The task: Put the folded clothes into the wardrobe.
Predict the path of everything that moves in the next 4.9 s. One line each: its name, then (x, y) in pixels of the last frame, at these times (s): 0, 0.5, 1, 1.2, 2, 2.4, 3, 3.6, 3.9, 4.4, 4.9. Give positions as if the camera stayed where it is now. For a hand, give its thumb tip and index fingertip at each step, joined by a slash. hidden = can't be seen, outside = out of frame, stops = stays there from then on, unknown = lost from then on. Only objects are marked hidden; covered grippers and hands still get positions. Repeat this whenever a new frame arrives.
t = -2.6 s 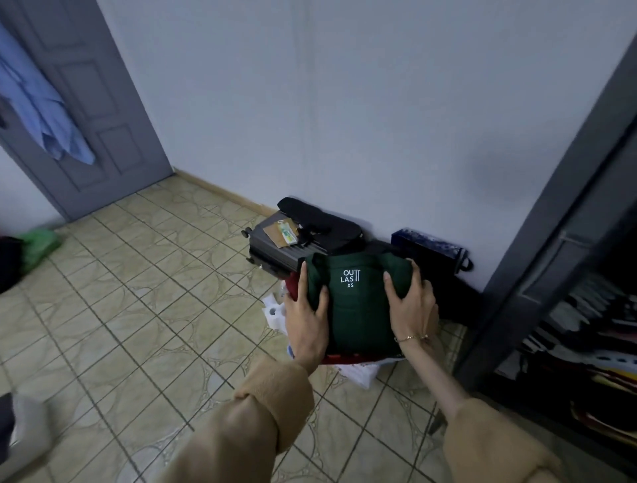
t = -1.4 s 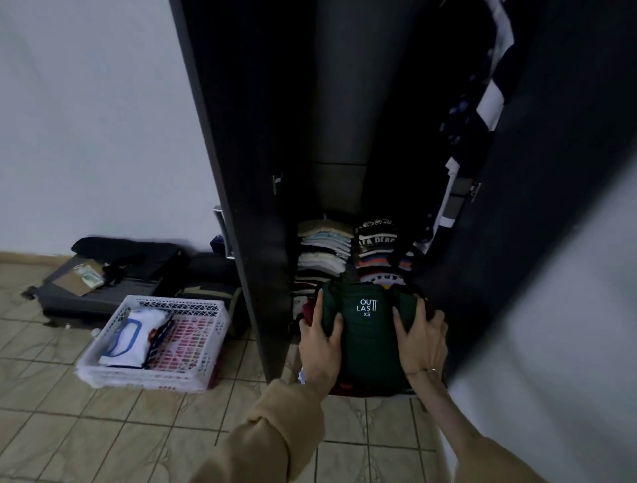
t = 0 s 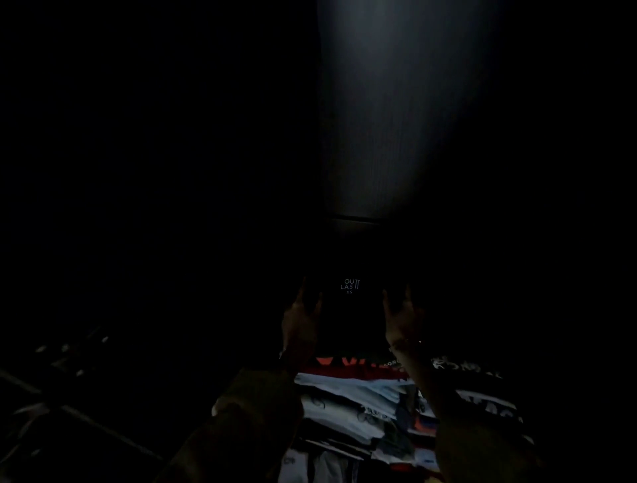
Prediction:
folded clothes stack with green shirt on top: (350, 319) (350, 320) (349, 321) (341, 332) outside outside hidden hidden hidden hidden hidden

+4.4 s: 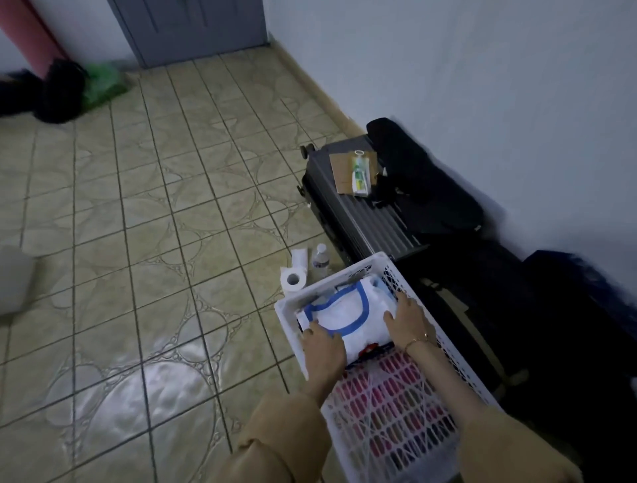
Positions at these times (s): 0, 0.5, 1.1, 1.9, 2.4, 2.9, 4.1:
folded clothes stack with white blue-collared shirt on top: (350, 319) (349, 327) (346, 330) (356, 329) (365, 296) (364, 257) hidden
left hand: (331, 333)/(323, 326) (331, 337)/(314, 327) (332, 329)/(299, 336) (338, 316)/(327, 323) (347, 261)/(314, 250) (311, 193)/(314, 175) unknown
right hand: (386, 308)/(397, 290) (378, 306)/(389, 292) (359, 307)/(384, 304) (375, 310)/(398, 287) (417, 259)/(418, 245) (450, 194)/(441, 182) unknown

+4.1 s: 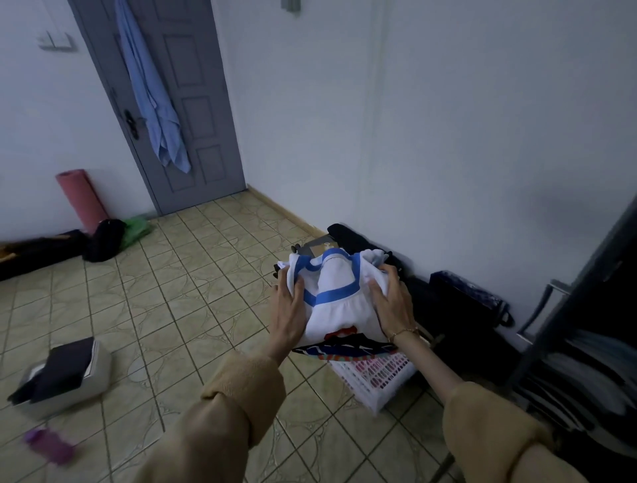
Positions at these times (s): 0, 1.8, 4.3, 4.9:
folded clothes stack with white blue-collared shirt on top: (335, 302) outside outside outside
left hand: (300, 275)/(300, 263) outside outside outside
right hand: (369, 278)/(374, 270) outside outside outside

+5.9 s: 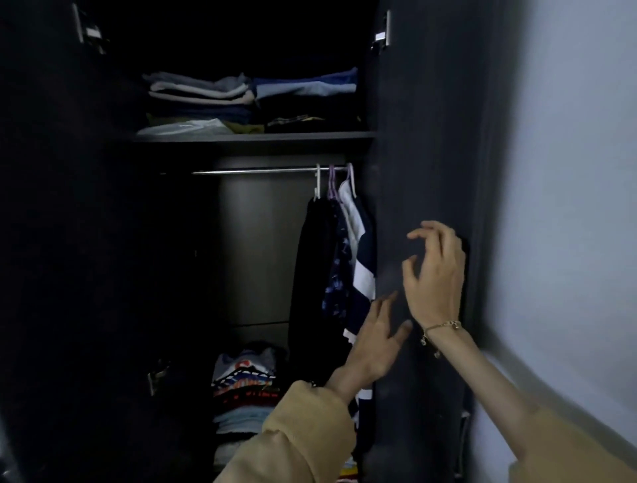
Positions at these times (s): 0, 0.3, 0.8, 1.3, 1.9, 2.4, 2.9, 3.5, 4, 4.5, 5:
dark wooden wardrobe door: (428, 239) (428, 239) (427, 232) (345, 223) (332, 206) (334, 199) (335, 199) (322, 213) stops
dark wooden wardrobe door: (65, 249) (65, 249) (65, 249) (65, 249) (65, 249) (65, 249) (65, 249) (65, 249) (65, 249) outside outside
left hand: (412, 319)/(398, 289) (466, 333)/(435, 283) (465, 348)/(426, 294) (334, 327)/(333, 316) (280, 294)/(280, 289) (272, 280)/(275, 271) (276, 282)/(274, 274) (204, 270)/(219, 254) outside outside outside
right hand: (416, 258)/(412, 235) (452, 250)/(460, 213) (448, 235)/(468, 205) (311, 242)/(328, 208) (260, 240)/(270, 206) (261, 243)/(265, 210) (268, 238)/(265, 209) (244, 253)/(234, 229) (63, 296)/(67, 252) outside outside

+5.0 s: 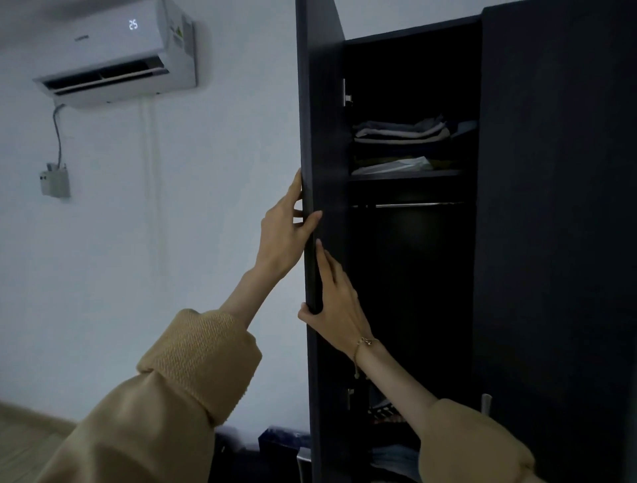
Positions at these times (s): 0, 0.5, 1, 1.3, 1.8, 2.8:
dark wooden wardrobe door: (326, 239) (385, 235) (407, 218) (403, 211) (402, 213) (403, 248)
left hand: (318, 207)/(297, 163) (437, 209)/(412, 161) (478, 215)/(465, 181) (476, 209)/(466, 186) (474, 213)/(468, 189) (473, 248)/(474, 223)
right hand: (300, 300)/(320, 238) (406, 294)/(434, 237) (459, 267)/(477, 240) (462, 262)/(480, 237) (461, 263)/(479, 238) (464, 284)/(479, 258)

